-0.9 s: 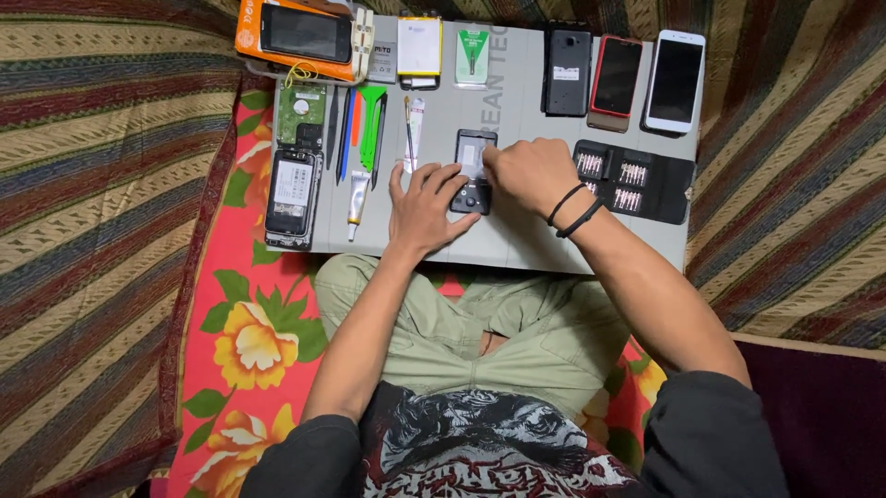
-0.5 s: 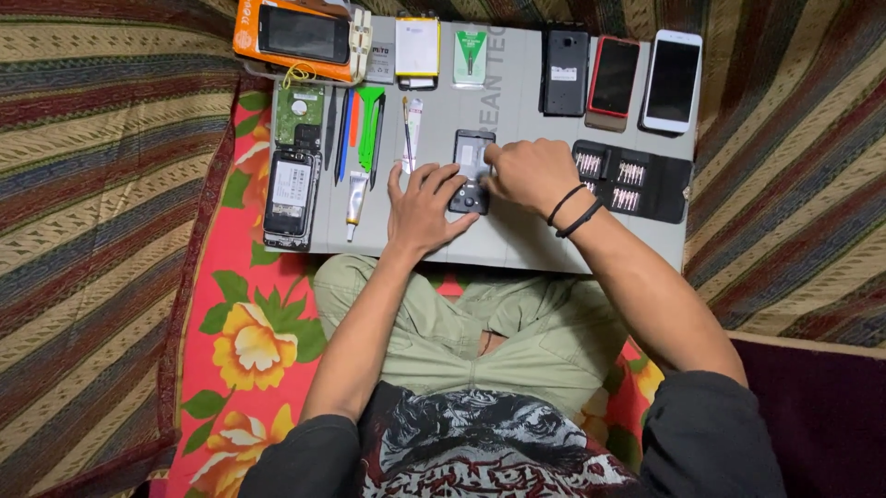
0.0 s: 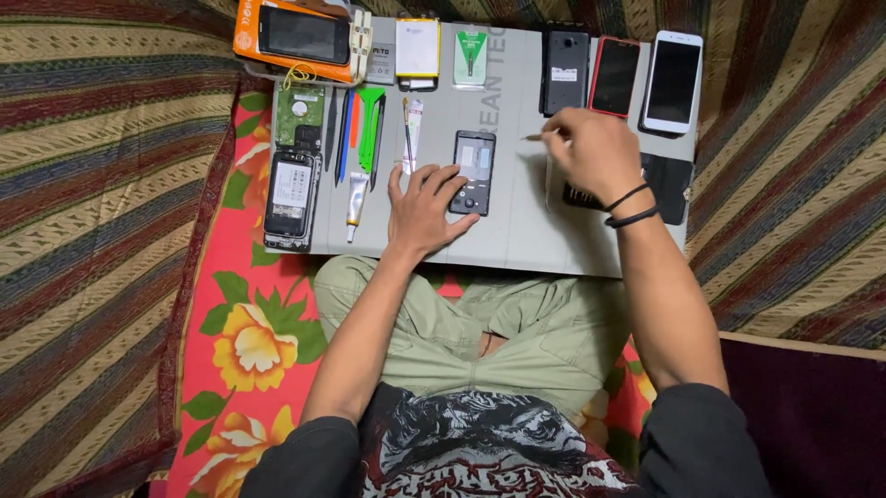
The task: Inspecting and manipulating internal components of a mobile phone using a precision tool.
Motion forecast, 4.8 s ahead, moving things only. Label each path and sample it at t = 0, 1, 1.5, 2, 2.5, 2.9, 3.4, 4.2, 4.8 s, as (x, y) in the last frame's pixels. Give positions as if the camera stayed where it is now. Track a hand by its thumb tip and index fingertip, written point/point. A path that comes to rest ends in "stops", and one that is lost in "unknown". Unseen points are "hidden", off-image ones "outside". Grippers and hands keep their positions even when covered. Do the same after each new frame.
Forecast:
thin silver tweezers: (540, 136) (554, 169) (554, 169) (554, 169) (554, 169) (554, 169) (554, 169) (554, 169) hidden
small precision screwdriver: hidden hidden (580, 104) (583, 86) (594, 80) (602, 74) (524, 170) (503, 188) (494, 184)
right hand: (555, 140)/(551, 134) (586, 121)/(578, 108) (587, 110)/(582, 99) (582, 91)/(585, 91) (575, 93)/(580, 90) (604, 84)/(607, 74) (533, 177)/(527, 169) (509, 186)/(517, 189) (515, 171)/(517, 177)

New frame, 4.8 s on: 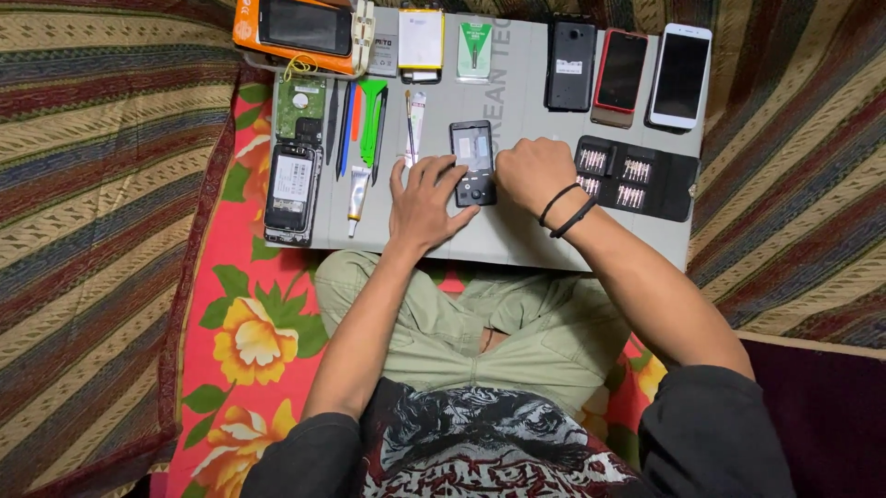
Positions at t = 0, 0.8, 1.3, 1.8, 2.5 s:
left hand: (476, 206)/(465, 167) (476, 207)/(464, 170) (474, 205)/(460, 161) (478, 204)/(453, 150) (470, 191)/(454, 160)
right hand: (518, 167)/(520, 173) (508, 169)/(509, 168) (505, 168)/(511, 172) (499, 165)/(485, 157) (498, 167)/(490, 159)

